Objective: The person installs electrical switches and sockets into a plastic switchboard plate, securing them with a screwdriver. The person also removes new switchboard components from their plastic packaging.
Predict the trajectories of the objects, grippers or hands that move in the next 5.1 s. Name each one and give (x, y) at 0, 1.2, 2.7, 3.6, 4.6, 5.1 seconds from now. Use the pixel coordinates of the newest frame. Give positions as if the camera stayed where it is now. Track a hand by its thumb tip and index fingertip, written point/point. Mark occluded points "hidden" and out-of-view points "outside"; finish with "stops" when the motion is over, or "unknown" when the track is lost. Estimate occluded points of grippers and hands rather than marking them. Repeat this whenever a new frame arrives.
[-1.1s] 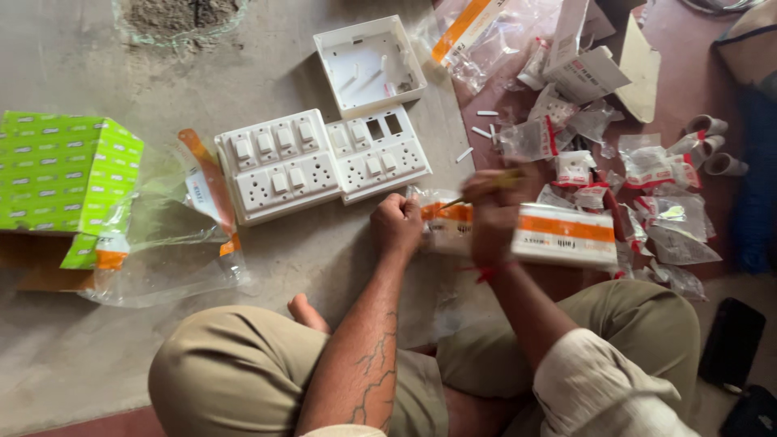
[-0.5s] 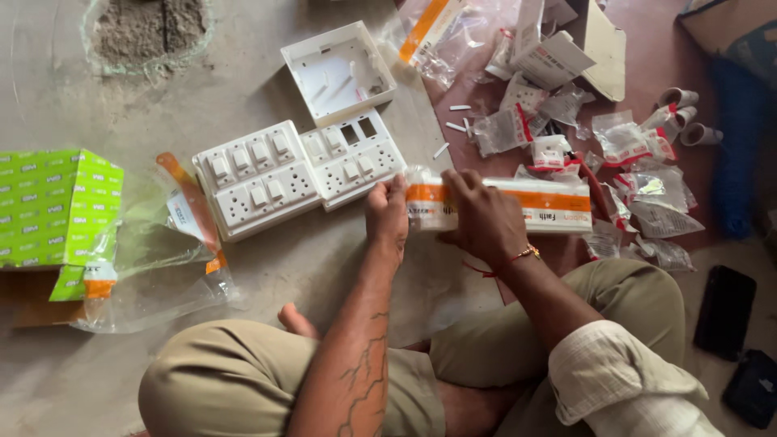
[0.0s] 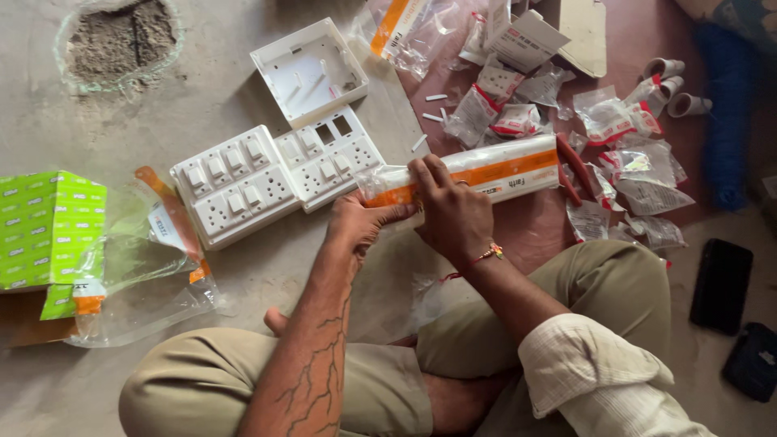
long white eight-slot switchboard: (467, 180) (483, 205) (444, 224) (407, 199) (392, 211) (435, 219)
long clear plastic bag with orange stripe: (461, 176) (480, 202) (437, 217) (456, 168) (644, 111) (500, 60)
yellow-handled screwdriver: hidden (433, 179) (539, 178) (598, 151) (636, 180) (577, 171)
left hand: (415, 208)/(402, 191) (409, 208)/(388, 188) (362, 230)/(357, 211) (339, 201)/(332, 205) (314, 174)/(318, 181) (367, 210)/(358, 214)
right hand: (425, 218)/(418, 164) (414, 227)/(437, 175) (501, 194)/(539, 213) (570, 139)/(571, 160) (704, 142)/(695, 140) (603, 126)/(589, 124)

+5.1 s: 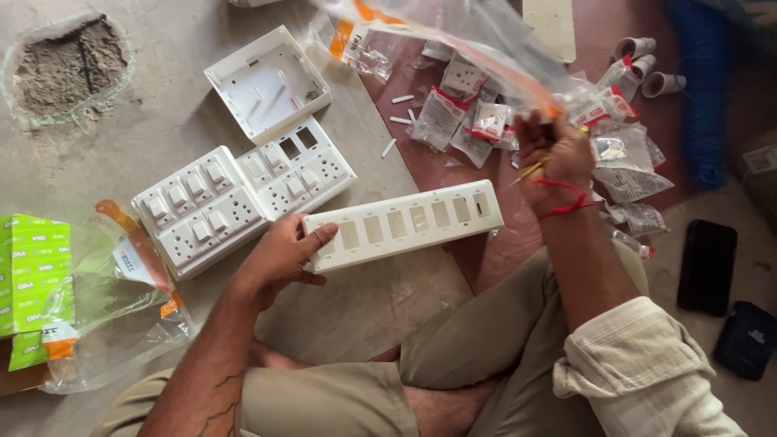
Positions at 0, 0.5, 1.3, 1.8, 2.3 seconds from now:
long white eight-slot switchboard: (403, 225) (395, 224) (401, 202) stops
long clear plastic bag with orange stripe: (455, 49) (304, 80) (94, 120) (111, 142) (129, 109)
yellow-handled screwdriver: (546, 158) (462, 182) (341, 276) (343, 280) (346, 283)
left hand: (330, 224)/(325, 226) (345, 238)/(319, 216) (151, 141)/(130, 161) (118, 154)/(128, 175) (134, 135)/(107, 120)
right hand: (568, 109)/(554, 108) (462, 132)/(442, 136) (327, 296)/(331, 292) (329, 300)/(337, 293) (336, 302)/(340, 293)

